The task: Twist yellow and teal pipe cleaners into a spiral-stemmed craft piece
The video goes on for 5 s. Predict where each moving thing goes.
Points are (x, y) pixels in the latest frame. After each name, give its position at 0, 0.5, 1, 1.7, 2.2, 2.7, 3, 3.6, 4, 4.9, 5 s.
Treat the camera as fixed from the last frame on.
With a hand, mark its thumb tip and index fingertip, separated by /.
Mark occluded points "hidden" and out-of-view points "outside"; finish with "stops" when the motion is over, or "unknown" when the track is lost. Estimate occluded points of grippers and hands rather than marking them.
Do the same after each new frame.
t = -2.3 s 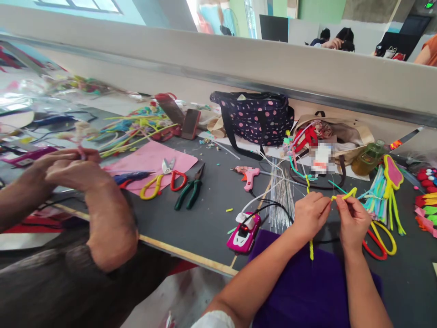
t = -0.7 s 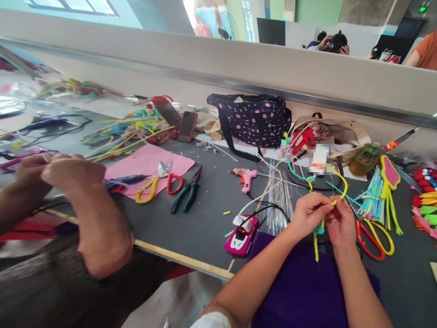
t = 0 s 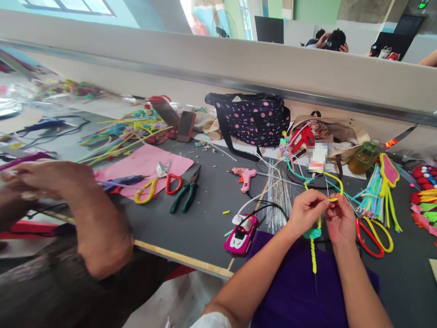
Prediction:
yellow and teal pipe cleaner craft piece: (322, 217) (323, 216) (321, 213) (320, 213) (318, 209) (317, 210) (318, 211) (318, 210) (318, 209) (319, 211) (321, 212)
left hand: (332, 202)/(330, 207) (335, 205)/(334, 209) (331, 203)/(332, 205) (332, 214)/(329, 215) (327, 206)/(326, 210) (324, 200)/(324, 207) (326, 203)/(327, 208) (331, 201)/(331, 199) (331, 202)/(330, 206) (337, 210)/(334, 212) (338, 212)/(335, 214)
right hand: (339, 197)/(337, 199) (348, 194)/(348, 194) (347, 197)/(346, 192) (338, 199)/(331, 192) (343, 203)/(340, 200) (360, 203)/(358, 202) (365, 198)/(365, 198) (360, 194)/(360, 194) (353, 194)/(353, 194) (339, 197)/(338, 189) (335, 200)/(332, 191)

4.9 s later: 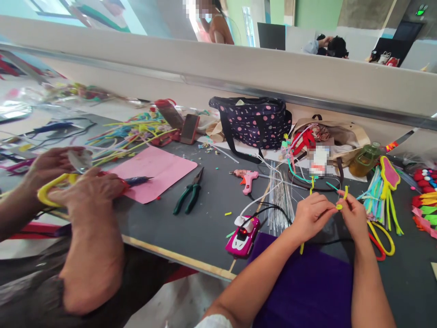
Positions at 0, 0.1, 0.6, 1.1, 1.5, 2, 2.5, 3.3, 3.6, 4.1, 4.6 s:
left hand: (338, 212)/(336, 214) (339, 214)/(337, 216) (341, 219)/(336, 220) (334, 209)/(330, 213) (332, 208)/(330, 211) (328, 204)/(327, 210) (329, 204)/(330, 203) (338, 220)/(333, 225) (334, 211)/(329, 220) (334, 207)/(332, 211) (333, 206)/(332, 209)
right hand: (340, 200)/(339, 191) (337, 202)/(334, 193) (346, 202)/(346, 188) (356, 200)/(353, 194) (354, 212)/(354, 207) (326, 250)/(321, 249) (354, 226)/(356, 211) (337, 207)/(333, 204) (335, 210)/(330, 207) (344, 200)/(341, 201) (334, 200)/(334, 202)

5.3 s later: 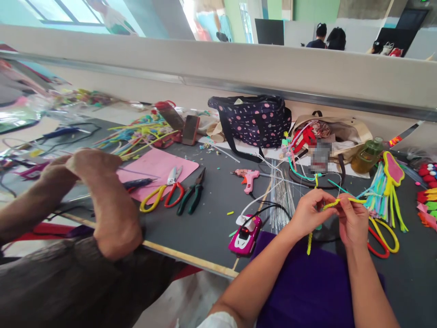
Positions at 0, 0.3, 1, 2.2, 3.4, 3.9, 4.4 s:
yellow and teal pipe cleaner craft piece: (324, 211) (323, 212) (321, 209) (323, 209) (336, 194) (337, 195) (340, 211)
right hand: (341, 199)/(339, 200) (338, 201)/(337, 203) (340, 199)/(340, 203) (340, 200)/(339, 201) (355, 192)/(358, 191) (354, 193)/(354, 193) (361, 193)/(367, 193)

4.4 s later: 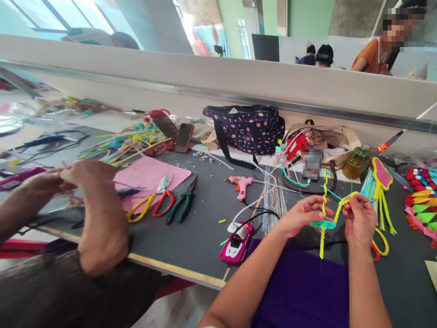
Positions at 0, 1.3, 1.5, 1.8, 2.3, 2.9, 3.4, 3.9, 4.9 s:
yellow and teal pipe cleaner craft piece: (330, 216) (316, 218) (317, 219) (317, 219) (319, 219) (318, 212) (325, 207) stops
left hand: (327, 218)/(329, 204) (325, 207)/(323, 203) (327, 209)/(324, 207) (328, 209)/(322, 212) (324, 206)/(320, 210) (327, 212)/(327, 215) (334, 220)/(334, 219) (333, 218)/(333, 217) (330, 221)/(333, 215)
right hand: (350, 198)/(355, 197) (329, 203)/(330, 204) (334, 200)/(332, 201) (332, 202)/(333, 205) (346, 198)/(344, 205) (351, 197)/(345, 191) (342, 199)/(341, 195) (342, 202)/(341, 198) (334, 205)/(333, 199)

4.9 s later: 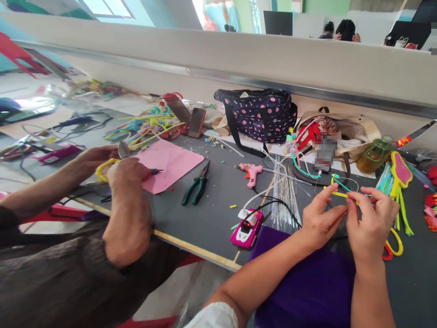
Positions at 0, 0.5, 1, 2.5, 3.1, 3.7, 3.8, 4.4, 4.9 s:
yellow and teal pipe cleaner craft piece: (337, 199) (344, 204) (334, 206) (333, 206) (332, 209) (331, 207) (332, 206) (331, 209) (328, 200)
left hand: (344, 216)/(348, 210) (352, 218)/(353, 216) (344, 211)/(344, 216) (346, 207)/(344, 208) (345, 207)/(341, 209) (343, 205)/(336, 208) (342, 204)/(337, 208) (344, 209)/(339, 213) (343, 206)/(338, 205)
right hand: (350, 200)/(349, 194) (366, 200)/(366, 202) (367, 209)/(368, 212) (351, 198)/(348, 200) (347, 198)/(348, 200) (346, 199)/(343, 202) (347, 198)/(343, 201) (345, 199)/(341, 202) (343, 200)/(341, 200)

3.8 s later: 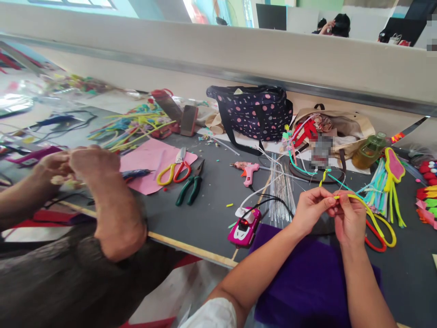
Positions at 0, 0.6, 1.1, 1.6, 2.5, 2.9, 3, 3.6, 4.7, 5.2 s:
yellow and teal pipe cleaner craft piece: (328, 202) (327, 205) (324, 196) (323, 195) (330, 215) (327, 223) (327, 225) (334, 242) (335, 241) (331, 238)
left hand: (338, 199)/(333, 203) (340, 204)/(335, 209) (339, 201)/(334, 201) (338, 202)/(338, 204) (338, 189)/(336, 191) (328, 200)/(329, 198) (322, 203)/(322, 202) (324, 216)/(327, 215) (329, 216)/(332, 216) (315, 210)/(319, 213)
right hand: (342, 194)/(339, 197) (341, 195)/(337, 197) (339, 196)/(337, 195) (338, 196)/(336, 197) (342, 191)/(340, 195) (339, 198)/(337, 202) (342, 200)/(340, 204) (346, 209)/(344, 211) (344, 218)/(341, 215) (342, 219)/(341, 217)

